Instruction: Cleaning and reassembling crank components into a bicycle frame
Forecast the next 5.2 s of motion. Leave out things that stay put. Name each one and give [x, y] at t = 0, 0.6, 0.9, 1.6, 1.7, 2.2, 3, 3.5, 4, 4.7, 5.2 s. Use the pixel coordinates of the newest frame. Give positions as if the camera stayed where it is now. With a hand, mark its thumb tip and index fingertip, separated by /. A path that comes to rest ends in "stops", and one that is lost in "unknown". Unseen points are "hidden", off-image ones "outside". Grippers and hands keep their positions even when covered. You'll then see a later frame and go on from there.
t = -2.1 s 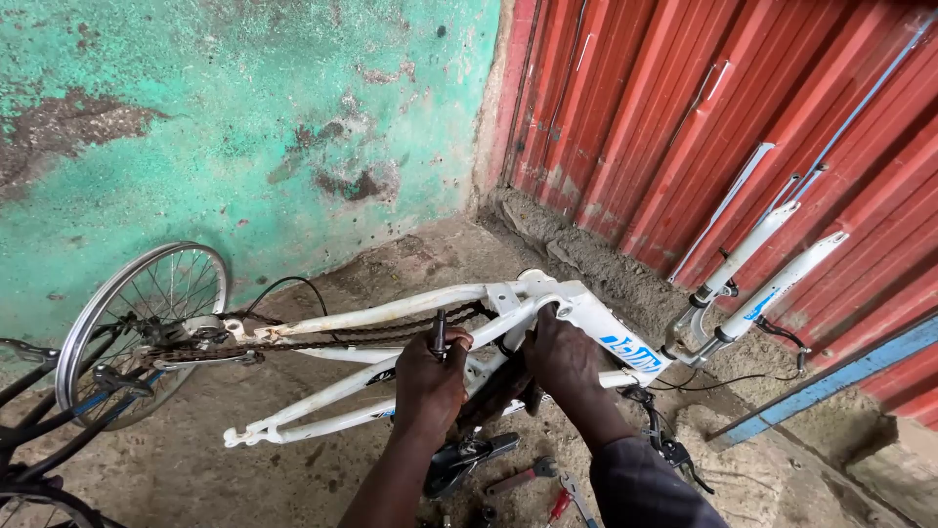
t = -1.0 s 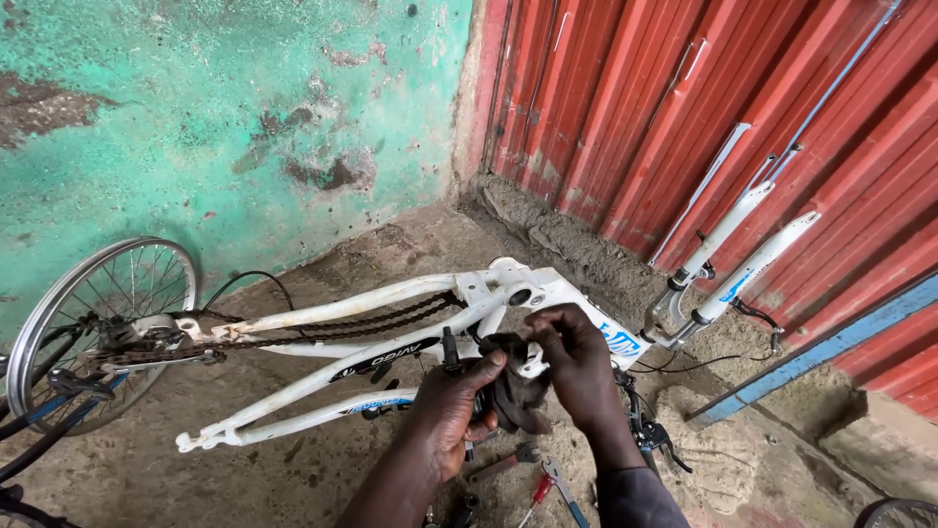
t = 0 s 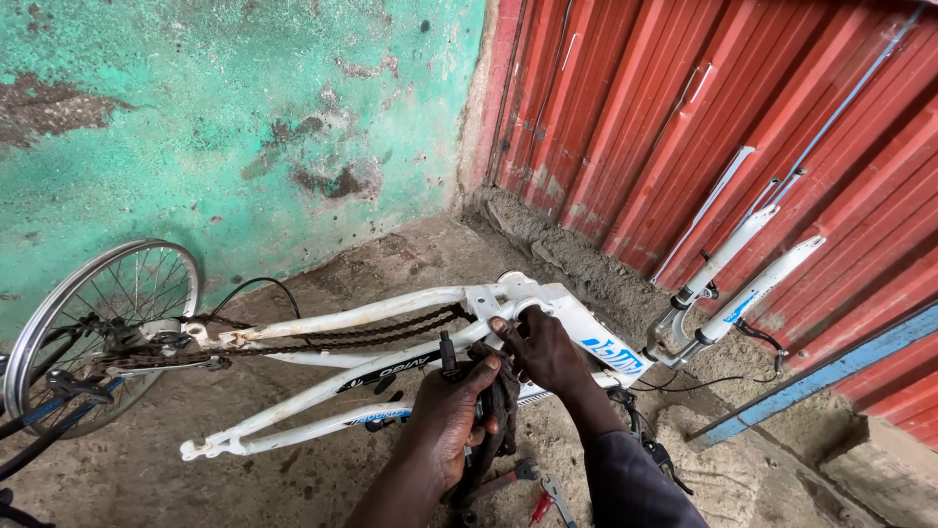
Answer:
dark greasy rag: [495, 411] [493, 410] [490, 388] [511, 452] [510, 453] [511, 473] [506, 457] [503, 450] [512, 459] [528, 480] [502, 463]
dark steel crank spindle: [447, 356] [448, 353] [444, 351] [468, 381] [471, 386] [472, 400] [467, 392] [459, 387] [444, 386] [465, 395] [446, 378]
small ball bearing ring: hidden hidden [543, 328] [582, 410] [579, 413] [536, 411] [523, 414] [523, 397] [506, 385] [513, 399] hidden
left hand: [495, 363]/[499, 384] [495, 359]/[496, 383] [473, 335]/[485, 386] [517, 394]/[519, 406] [518, 401]/[526, 404] [530, 417]/[531, 414] [516, 412]/[510, 419] [514, 401]/[509, 411] [500, 397]/[494, 398] [514, 407]/[506, 410] [492, 385]/[486, 395]
right hand: [493, 325]/[520, 342] [503, 320]/[512, 308] [564, 332]/[539, 327] [619, 418]/[592, 410] [617, 416]/[582, 413] [580, 389]/[540, 411] [545, 402]/[532, 411] [545, 404]/[523, 416] [550, 416]/[556, 404] [538, 400]/[541, 414] [533, 416]/[523, 418]

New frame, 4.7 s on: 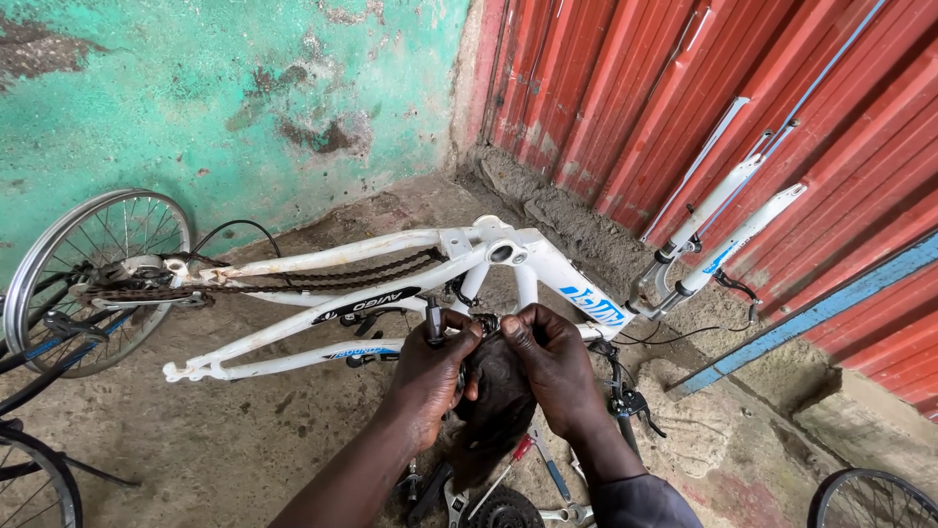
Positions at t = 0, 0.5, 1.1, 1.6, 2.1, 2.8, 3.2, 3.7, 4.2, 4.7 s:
dark greasy rag: [494, 399] [470, 385] [476, 428] [490, 394] [496, 362] [503, 363] [503, 382] [492, 371] [492, 372] [502, 369]
dark steel crank spindle: [434, 323] [415, 305] [421, 307] [410, 300] [428, 316] [442, 323] [452, 334] [418, 308] [427, 314] [439, 322]
small ball bearing ring: [481, 326] hidden hidden [464, 310] hidden hidden hidden hidden hidden hidden
left hand: [481, 333]/[474, 337] [459, 312]/[455, 322] [466, 316]/[462, 318] [456, 312]/[455, 320] [477, 335]/[465, 350] [489, 332]/[490, 324] [479, 368]/[475, 363] [468, 330]/[464, 329] [477, 330]/[466, 346] [485, 348]/[478, 346]
right hand: [504, 326]/[508, 339] [500, 341]/[492, 344] [480, 434]/[461, 416] [473, 419]/[457, 401] [466, 403]/[452, 390] [466, 378]/[453, 368] [473, 364]/[459, 356] [472, 359]/[460, 355] [475, 356]/[464, 354] [483, 347]/[470, 349]

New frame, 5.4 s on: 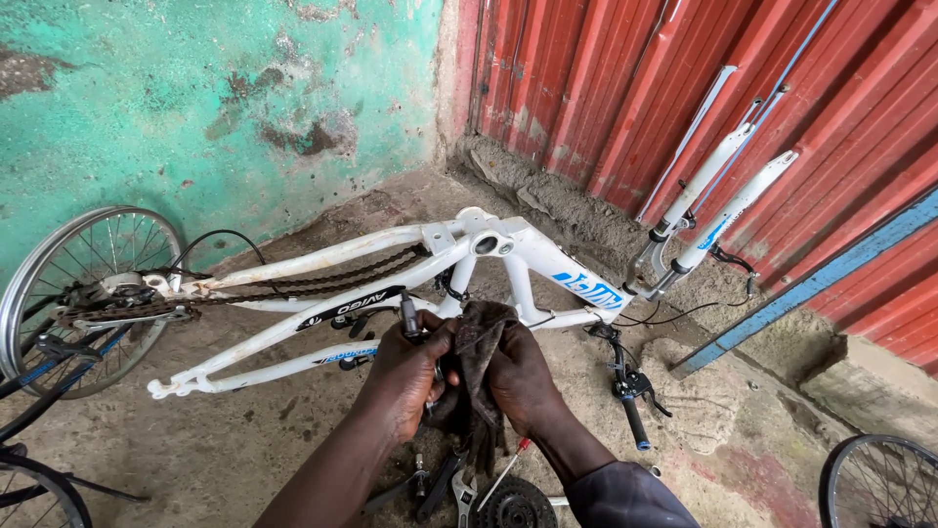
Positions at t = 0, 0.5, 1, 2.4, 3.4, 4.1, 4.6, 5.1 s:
dark greasy rag: [478, 367] [471, 375] [477, 381] [477, 377] [483, 368] [480, 370] [478, 375] [460, 375]
dark steel crank spindle: [409, 317] [416, 321] [442, 337] [420, 334] [408, 320] [403, 320] [434, 334] [410, 323]
left hand: [458, 329]/[444, 338] [456, 329]/[450, 343] [466, 351]/[466, 363] [459, 347]/[457, 355] [456, 337]/[447, 337] [454, 328]/[443, 336] [473, 352]/[464, 351] [455, 334]/[449, 337]
right hand: [474, 337]/[461, 342] [475, 333]/[460, 340] [481, 326]/[464, 338] [470, 340]/[454, 338] [505, 314]/[479, 324] [478, 325]/[471, 341] [472, 329]/[460, 339] [473, 336]/[451, 348]

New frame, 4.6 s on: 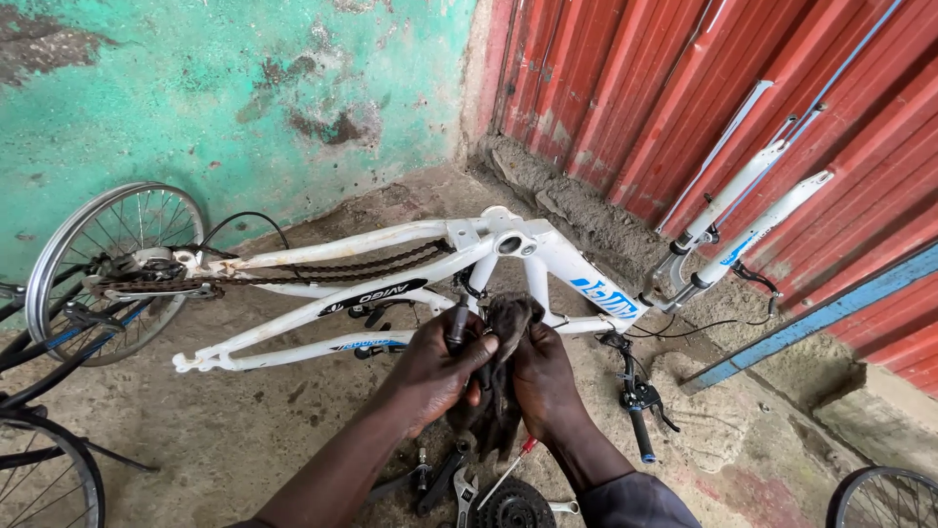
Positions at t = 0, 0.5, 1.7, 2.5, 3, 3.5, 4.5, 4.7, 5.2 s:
dark greasy rag: [498, 370] [481, 368] [499, 362] [495, 378] [486, 390] [477, 405] [485, 302] [470, 304] [495, 315]
dark steel crank spindle: [457, 326] [434, 313] [452, 325] [461, 336] [451, 333] [438, 342] [391, 281] [404, 284] [385, 269]
small ball bearing ring: hidden hidden [479, 321] hidden hidden [474, 342] [412, 276] [424, 283] [409, 266]
left hand: [495, 347]/[485, 345] [478, 328]/[470, 330] [480, 328]/[476, 320] [486, 346]/[482, 347] [478, 343]/[485, 362] [475, 346]/[475, 373] [409, 284]/[417, 298] [422, 286]/[412, 262] [410, 267]/[418, 277]
right hand: [496, 323]/[483, 333] [496, 331]/[473, 340] [499, 338]/[489, 331] [492, 337]/[480, 349] [490, 331]/[474, 333] [493, 322]/[468, 338] [507, 257]/[495, 246] [517, 261]/[500, 253] [539, 263]/[519, 248]

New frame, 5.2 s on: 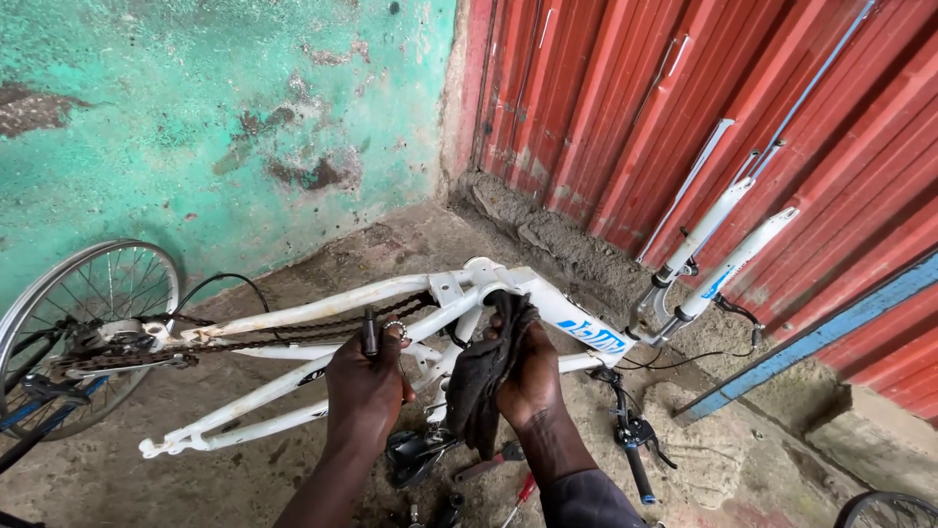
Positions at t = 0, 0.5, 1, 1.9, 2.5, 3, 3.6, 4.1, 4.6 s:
dark greasy rag: [484, 374] [498, 318] [498, 369] [490, 428] [493, 392] [490, 396] [486, 396] [478, 399] [507, 399]
dark steel crank spindle: [369, 334] [380, 335] [446, 346] [464, 367] [407, 351] [408, 349] [411, 352] [419, 356] [389, 346]
small ball bearing ring: [394, 330] [405, 330] [479, 337] [465, 347] [454, 355] [455, 356] [453, 355] [443, 354] [433, 353]
left hand: [395, 332]/[403, 340] [407, 333]/[411, 322] [481, 348]/[477, 369] [489, 379]/[490, 357] [430, 345]/[462, 369] [430, 342]/[466, 372] [438, 345]/[459, 380] [453, 365]/[467, 373] [418, 339]/[439, 356]
right hand: [527, 319]/[506, 304] [489, 328]/[486, 341] [492, 356]/[486, 341] [505, 355]/[481, 367] [485, 385]/[476, 369] [483, 381]/[477, 368] [469, 389]/[469, 380] [455, 400]/[457, 379] [512, 359]/[506, 378]

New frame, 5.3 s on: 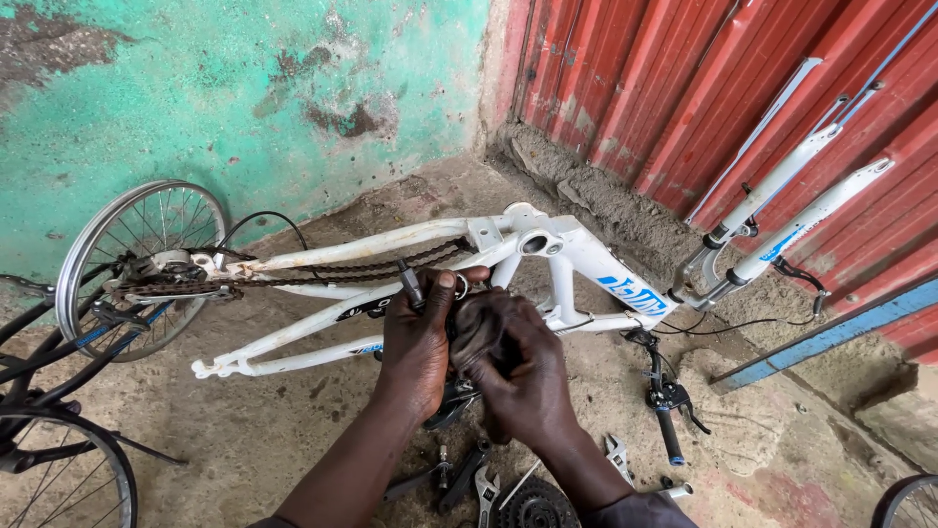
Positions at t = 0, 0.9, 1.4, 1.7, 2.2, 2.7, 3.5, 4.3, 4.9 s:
dark greasy rag: [478, 334] [512, 389] [506, 395] [539, 336] [529, 358] [537, 367] hidden [498, 421] [542, 374]
dark steel crank spindle: [412, 286] [381, 290] [456, 307] [434, 295] [432, 295] [436, 299] [449, 298] [455, 318] [430, 293]
small ball bearing ring: [457, 286] [430, 293] hidden hidden hidden hidden hidden hidden hidden
black bottom bracket cup: hidden [527, 298] [509, 302] [489, 295] [491, 299] [494, 304] [491, 315] [487, 311] [484, 301]
left hand: [448, 277]/[456, 288] [423, 276]/[430, 273] [510, 332]/[505, 286] [494, 318]/[486, 298] [491, 311]/[483, 294] [493, 313]/[490, 300] [480, 302]/[490, 315] [491, 329]/[492, 297] [459, 291]/[490, 297]
right hand: [456, 352]/[464, 328] [552, 319]/[530, 296] [535, 314]/[513, 305] [537, 301]/[541, 300] [541, 328]/[530, 320] [580, 288]/[544, 308] [512, 318]/[494, 316] [515, 325]/[507, 323] [557, 300]/[547, 296]

